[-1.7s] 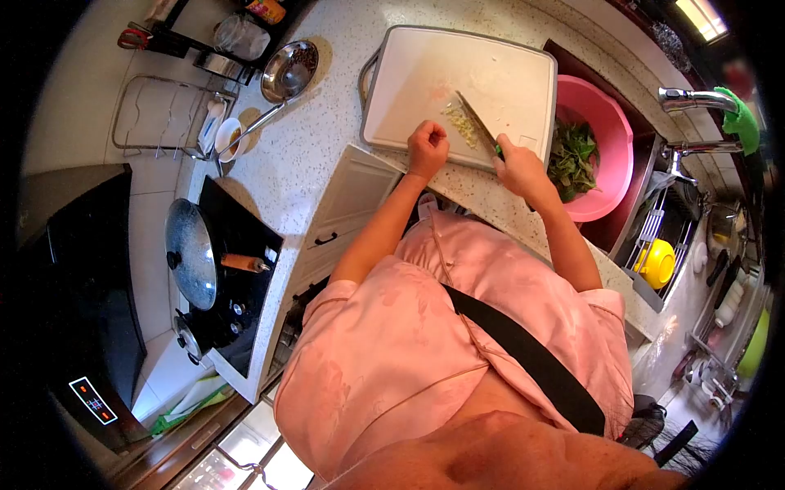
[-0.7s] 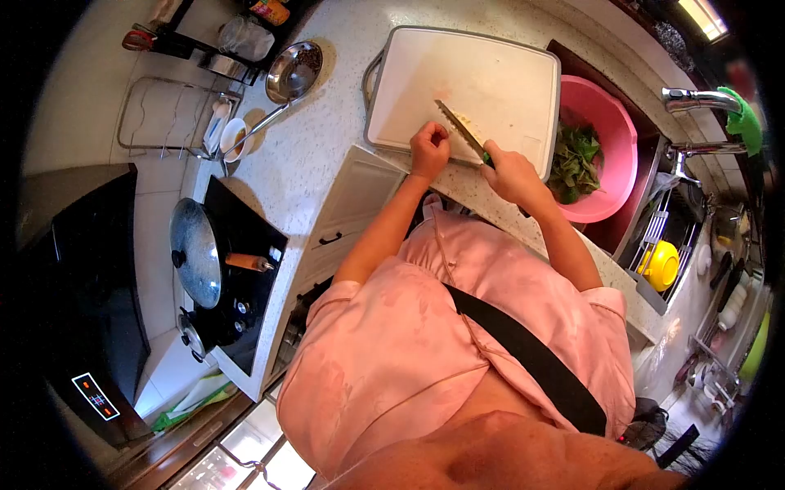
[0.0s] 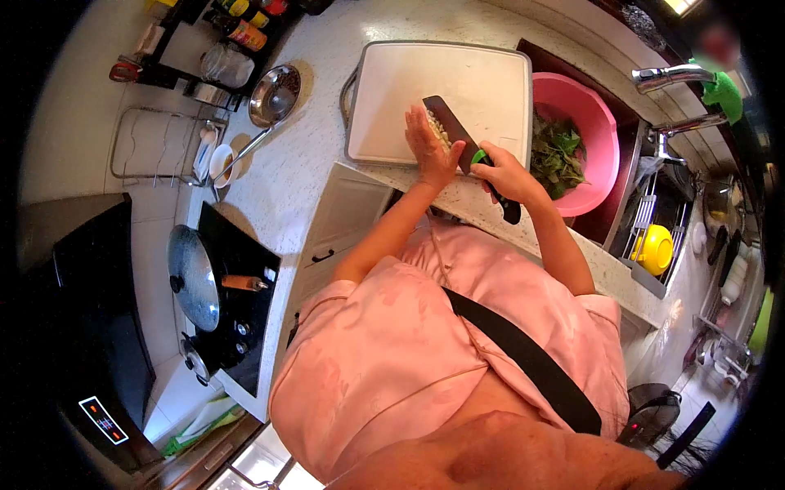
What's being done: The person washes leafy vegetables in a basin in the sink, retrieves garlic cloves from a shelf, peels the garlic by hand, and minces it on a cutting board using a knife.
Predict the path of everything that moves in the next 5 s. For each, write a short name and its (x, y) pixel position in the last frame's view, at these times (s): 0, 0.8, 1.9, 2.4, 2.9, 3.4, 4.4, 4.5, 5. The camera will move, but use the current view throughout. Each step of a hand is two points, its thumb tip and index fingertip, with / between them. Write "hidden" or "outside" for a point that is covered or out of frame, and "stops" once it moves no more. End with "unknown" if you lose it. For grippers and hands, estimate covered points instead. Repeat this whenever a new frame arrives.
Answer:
kitchen knife with green and black handle: (466, 148) (484, 166) (454, 152) (450, 152) (454, 153) (452, 157) (450, 155) (449, 157) (456, 147)
left hand: (467, 143)/(421, 109) (476, 134)/(438, 90) (419, 137)/(415, 128) (414, 145)/(412, 133) (415, 140)/(412, 127) (417, 140)/(417, 133) (407, 145)/(404, 138) (407, 144)/(405, 138) (422, 140)/(425, 138)
right hand: (475, 168)/(480, 166) (504, 200)/(489, 178) (466, 178)/(467, 157) (462, 178)/(465, 161) (464, 175)/(469, 160) (462, 176)/(466, 161) (462, 178)/(467, 163) (462, 177)/(466, 162) (466, 170)/(470, 155)

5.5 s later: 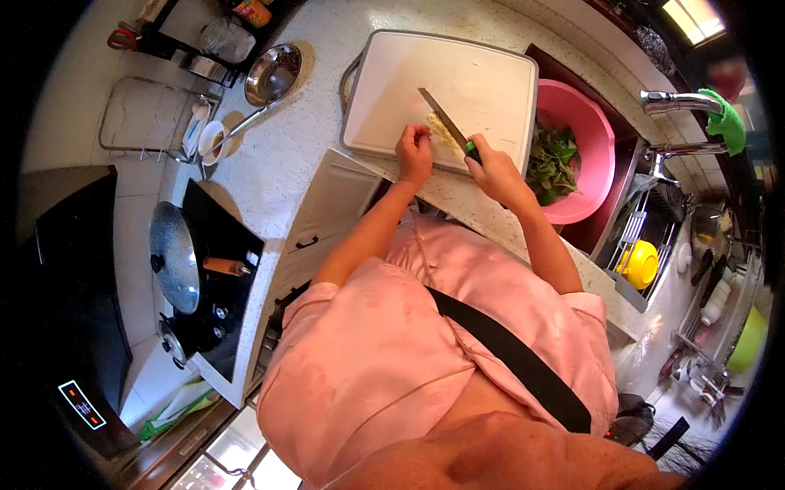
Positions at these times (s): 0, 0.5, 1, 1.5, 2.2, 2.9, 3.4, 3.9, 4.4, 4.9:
kitchen knife with green and black handle: (462, 141) (466, 141) (466, 144) (457, 149) (460, 148) (481, 145) (467, 150) (480, 147) (465, 147) (478, 146)
right hand: (468, 163)/(472, 147) (472, 159)/(476, 144) (473, 162)/(477, 148) (464, 170)/(470, 155) (468, 167)/(472, 152) (488, 166)/(493, 155) (476, 172)/(482, 160) (487, 168)/(491, 153) (472, 169)/(477, 156) (486, 170)/(491, 155)

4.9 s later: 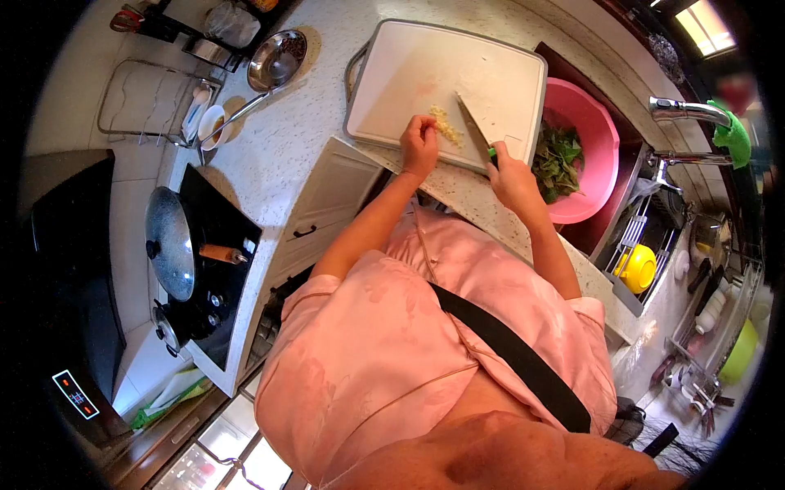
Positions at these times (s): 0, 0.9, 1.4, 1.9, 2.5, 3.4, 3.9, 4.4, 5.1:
kitchen knife with green and black handle: (485, 141) (469, 144) (464, 141) stops
left hand: (430, 126)/(433, 123) (429, 126)/(433, 123) (431, 127)/(433, 124) (431, 128)/(433, 127) (436, 140)/(439, 140) (423, 130)/(426, 131) stops
right hand: (491, 165)/(497, 150) (476, 165)/(481, 151) (472, 164)/(477, 151) (468, 167)/(474, 153) (474, 162)/(481, 148) (470, 161)/(476, 147) stops

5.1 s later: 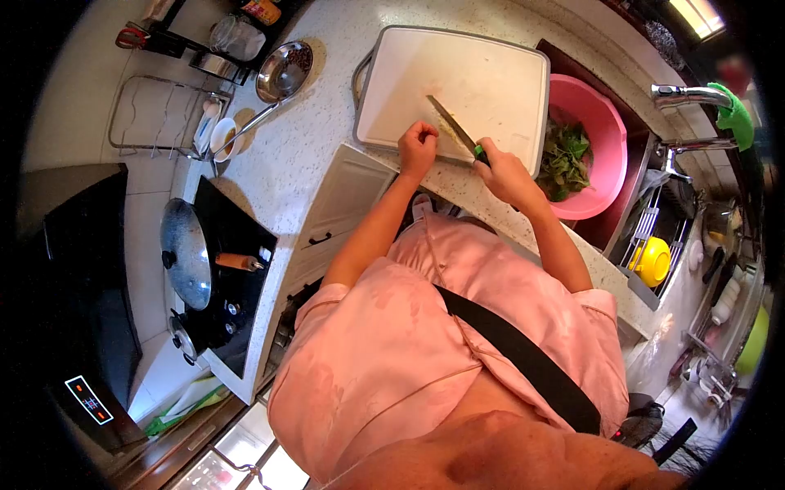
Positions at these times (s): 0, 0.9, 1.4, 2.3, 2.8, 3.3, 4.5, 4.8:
kitchen knife with green and black handle: (470, 143) (472, 140) (465, 144) (475, 137) (469, 139) (462, 150) (479, 138) (485, 134)
left hand: (430, 134)/(434, 135) (430, 134)/(434, 135) (430, 134)/(434, 135) (435, 134)/(439, 133) (433, 136)/(437, 135) (432, 134)/(434, 134) (438, 133)/(436, 131) (483, 146)/(440, 103)
right hand: (477, 165)/(483, 151) (480, 160)/(484, 146) (473, 168)/(481, 153) (484, 157)/(488, 143) (478, 159)/(481, 145) (473, 167)/(477, 152) (485, 154)/(489, 142) (495, 152)/(494, 150)

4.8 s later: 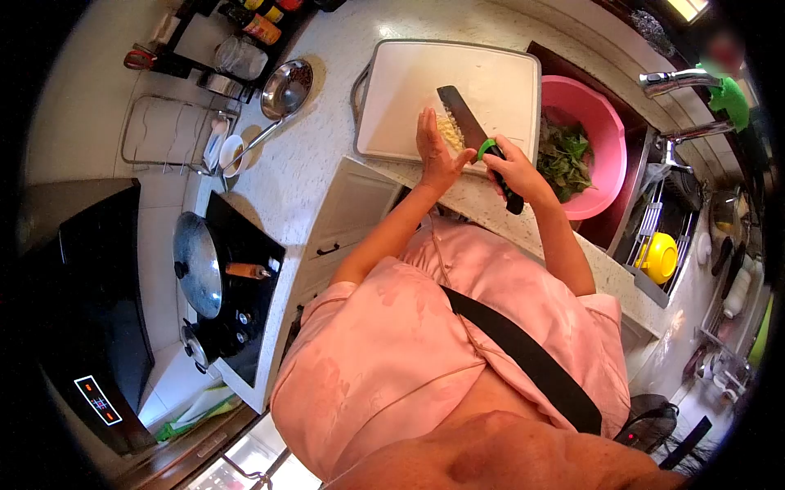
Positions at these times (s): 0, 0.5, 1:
kitchen knife with green and black handle: (477, 138) (496, 165) (494, 137)
left hand: (477, 150)/(433, 110) (466, 123)/(430, 98) (483, 139)/(460, 130)
right hand: (487, 155)/(487, 153) (506, 182)/(505, 179) (500, 153)/(499, 153)

